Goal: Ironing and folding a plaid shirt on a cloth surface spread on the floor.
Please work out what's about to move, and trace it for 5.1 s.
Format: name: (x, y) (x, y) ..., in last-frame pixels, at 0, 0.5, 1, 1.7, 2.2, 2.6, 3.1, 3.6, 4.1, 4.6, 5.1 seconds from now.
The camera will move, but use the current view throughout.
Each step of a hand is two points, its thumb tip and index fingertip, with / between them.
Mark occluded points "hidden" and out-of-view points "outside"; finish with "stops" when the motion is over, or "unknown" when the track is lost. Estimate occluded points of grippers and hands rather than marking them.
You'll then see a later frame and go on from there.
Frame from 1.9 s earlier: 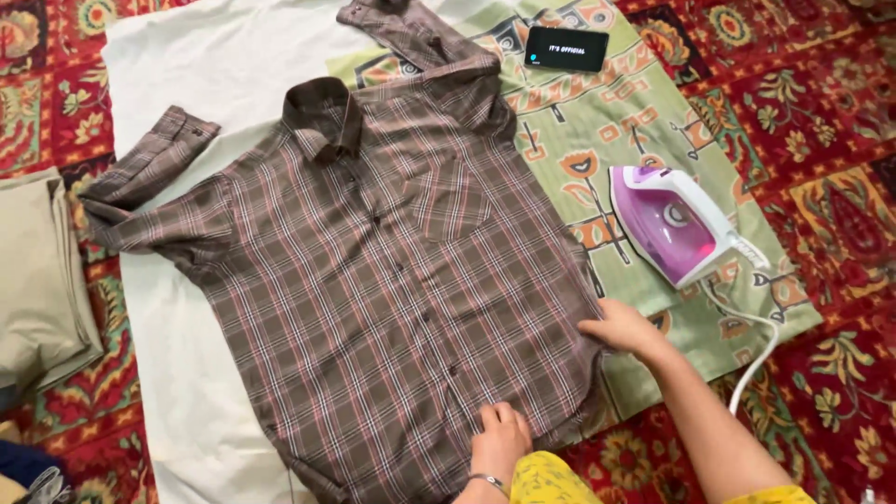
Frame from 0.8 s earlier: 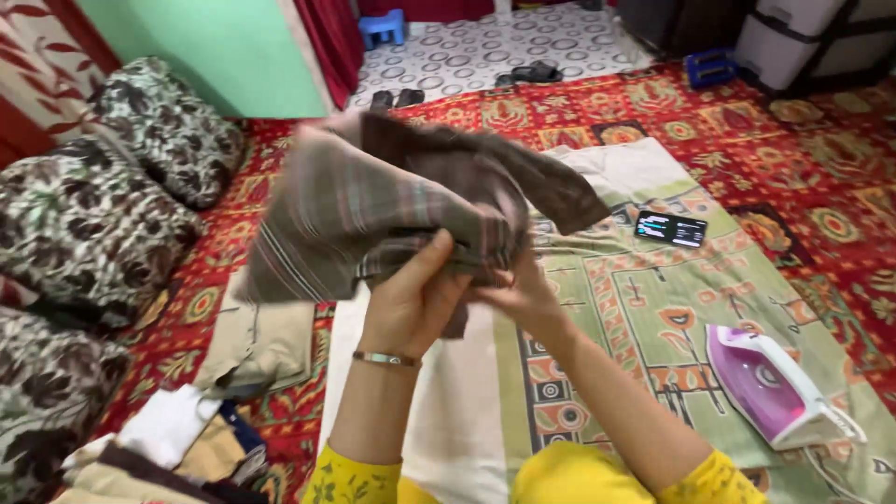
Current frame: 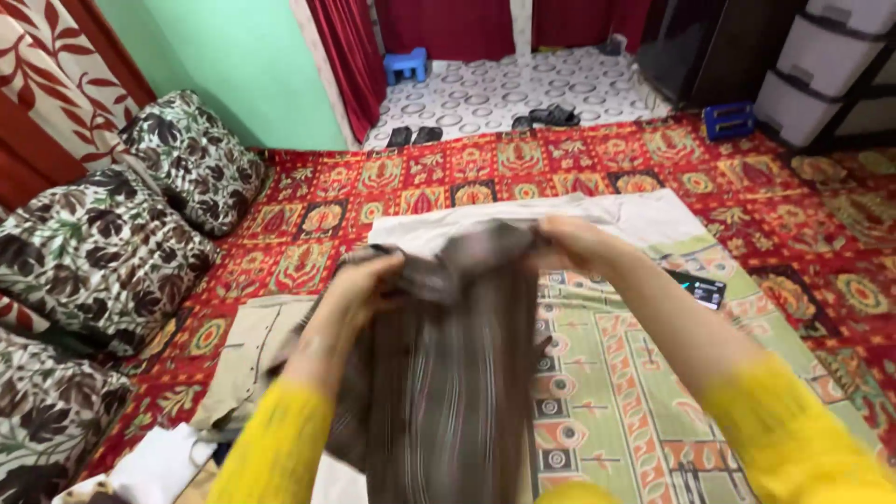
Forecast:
brown plaid shirt: (441, 357) (495, 148) (510, 366) (523, 341) (549, 339) (537, 346) (528, 344) (515, 343) (508, 348) (508, 349) (517, 344)
purple and white iron: (805, 449) (805, 449) (805, 449) (805, 449) (805, 449) (805, 449) (805, 449) (805, 449) (729, 371) outside outside
left hand: (399, 261)/(401, 256) (387, 190)/(374, 179) outside (429, 265)/(417, 264) (420, 315)/(409, 326) (388, 439)/(373, 438) (434, 473)/(440, 468) (502, 479)/(506, 473) outside outside/(472, 503) (398, 496)/(399, 492)
right hand: (539, 224)/(525, 230) (640, 101)/(643, 106) (664, 475)/(659, 459) (593, 272)/(585, 257) (672, 303)/(677, 287) (689, 432)/(690, 418) outside/(634, 470) outside outside outside/(570, 497) outside/(485, 457)

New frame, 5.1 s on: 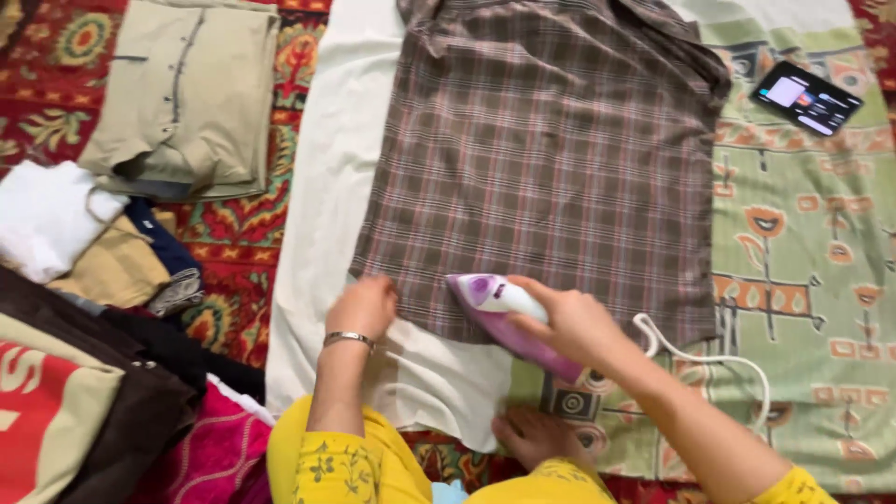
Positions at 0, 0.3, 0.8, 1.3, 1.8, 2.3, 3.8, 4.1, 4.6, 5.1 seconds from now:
purple and white iron: (518, 319) (421, 317) (610, 327) (591, 294) (400, 167) (397, 269) (563, 261) (630, 214) (625, 230) (625, 230)
left hand: (393, 299)/(393, 295) (331, 262)/(336, 249) (464, 321)/(438, 251) (378, 256)/(381, 228) (356, 248)/(355, 241) (333, 227)/(338, 189) (454, 251)/(418, 202) (534, 226)/(518, 181) (727, 247)/(710, 220) (729, 276)/(737, 236)
right hand: (511, 320)/(508, 273) (404, 316)/(407, 274) (620, 357)/(587, 303) (623, 290)/(613, 250) (389, 140)/(414, 108) (387, 254)/(412, 210) (574, 233)/(587, 194) (652, 192)/(667, 160) (794, 136)/(851, 98) (821, 117)/(869, 88)

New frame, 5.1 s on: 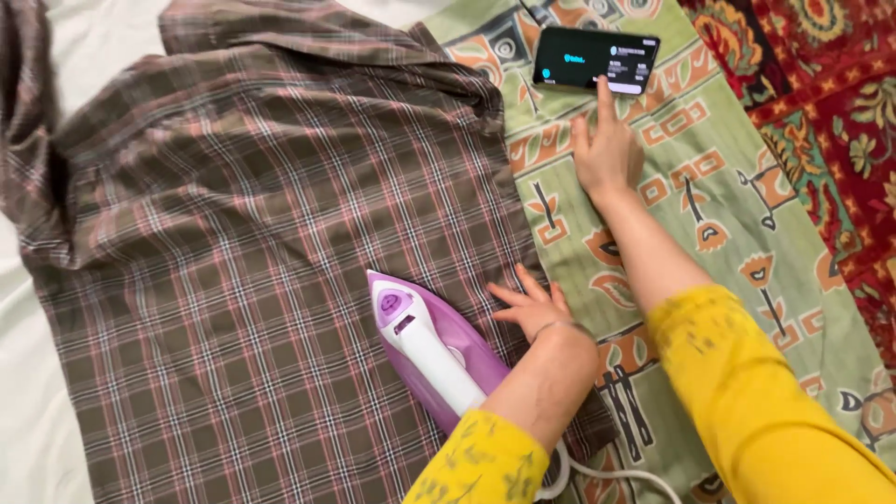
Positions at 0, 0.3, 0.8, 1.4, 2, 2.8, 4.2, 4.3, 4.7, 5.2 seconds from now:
brown plaid shirt: (287, 273) (287, 273) (287, 273) (287, 273) (287, 273) (287, 273) (287, 273) (287, 273) (287, 273) (305, 327)
purple and white iron: (437, 350) (437, 350) (398, 212) (520, 325) (525, 371) outside (4, 480) outside (471, 301) (722, 331)
left hand: (568, 348)/(558, 286) (415, 409)/(421, 365) (386, 388)/(345, 348) (466, 360)/(449, 314) (424, 412)/(391, 356) outside outside outside outside outside
right hand: (576, 124)/(604, 79) (510, 382)/(494, 325) (387, 218)/(400, 157) (538, 343)/(552, 282) (545, 388)/(560, 328) outside outside outside (473, 284)/(473, 241) (525, 375)/(521, 329)

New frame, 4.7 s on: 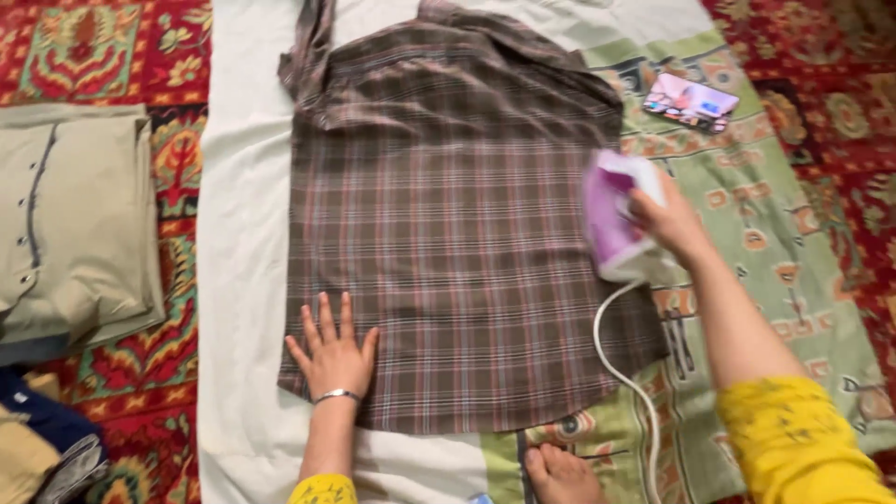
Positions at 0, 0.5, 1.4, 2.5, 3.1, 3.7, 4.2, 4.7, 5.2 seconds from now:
brown plaid shirt: (455, 224) (477, 228) (524, 300) (517, 321) (503, 316) (493, 295) (481, 315) stops
purple and white iron: (623, 214) (801, 293) (781, 262) (613, 283) (551, 302) (467, 289) (400, 297) (424, 414) (411, 219)
left hand: (375, 331)/(344, 294) (326, 348)/(325, 311) (372, 295)/(340, 290) (364, 276)/(335, 286) (344, 259)/(331, 226) (324, 189)/(317, 186) (324, 343)/(313, 334) (323, 323)/(311, 325) (342, 325)/(326, 327)
right hand: (632, 197)/(633, 175) (626, 309)/(630, 272) (827, 234)/(848, 241) (614, 251)/(621, 228) (548, 282)/(558, 252) (454, 269)/(467, 235) (379, 270)/(397, 235) (411, 410)/(407, 354) (395, 184)/(405, 159)

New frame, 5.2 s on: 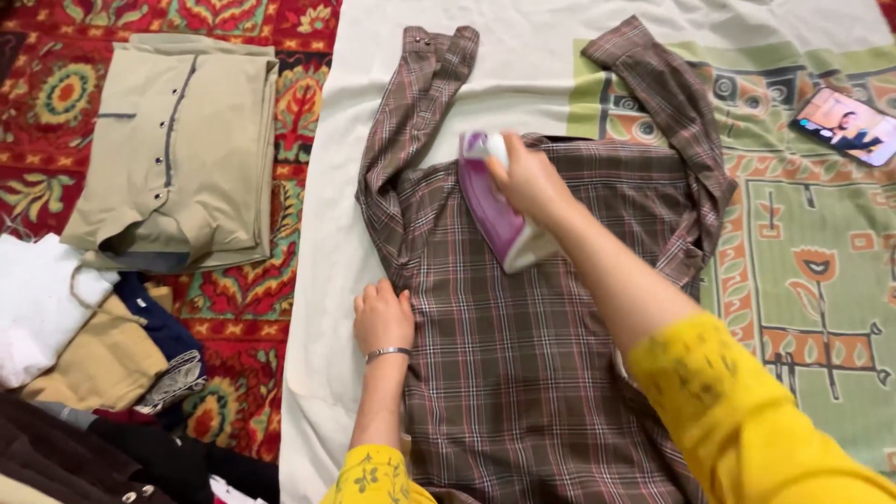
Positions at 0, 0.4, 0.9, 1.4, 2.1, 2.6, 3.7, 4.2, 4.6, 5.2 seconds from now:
brown plaid shirt: (539, 315) (539, 315) (539, 315) (559, 317) (538, 298) (549, 293) (553, 319) (530, 343) (549, 322) (549, 322)
purple and white iron: (500, 200) (542, 295) (689, 196) (669, 200) (679, 313) (630, 177) (524, 414) (707, 297) (469, 429) (690, 273)
left hand: (404, 293)/(388, 291) (395, 287)/(378, 286) (393, 282)/(379, 284) (396, 294)/(375, 287) (546, 141)/(522, 133) (507, 138)/(496, 125) (374, 302)/(366, 312) (376, 296)/(360, 296) (356, 296)/(346, 297) (494, 302)/(470, 256)
right hand: (490, 160)/(505, 136) (531, 272)/(535, 232) (696, 152)/(717, 144) (668, 157)/(690, 140) (631, 347)/(643, 303) (593, 177)/(616, 151) (484, 409)/(483, 348) (714, 262)/(724, 259) (457, 378)/(469, 331) (699, 248)/(716, 234)

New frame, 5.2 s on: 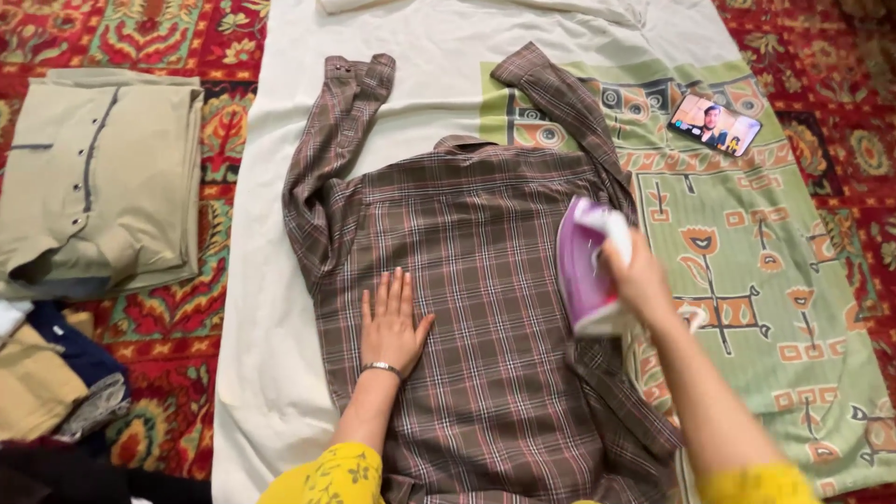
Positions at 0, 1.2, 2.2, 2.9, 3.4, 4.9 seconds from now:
brown plaid shirt: (476, 308) (476, 308) (476, 308) (552, 327) (634, 331) outside
purple and white iron: (595, 266) (391, 220) (678, 293) outside outside outside
left hand: (431, 314)/(405, 272) (294, 332)/(283, 310) (363, 346)/(318, 309) (457, 318)/(470, 330) (537, 325)/(538, 308) outside
right hand: (603, 244)/(618, 231) (382, 194)/(397, 182) (694, 268)/(690, 280) (823, 414)/(850, 408) (645, 366)/(650, 327) (719, 63)/(701, 74)

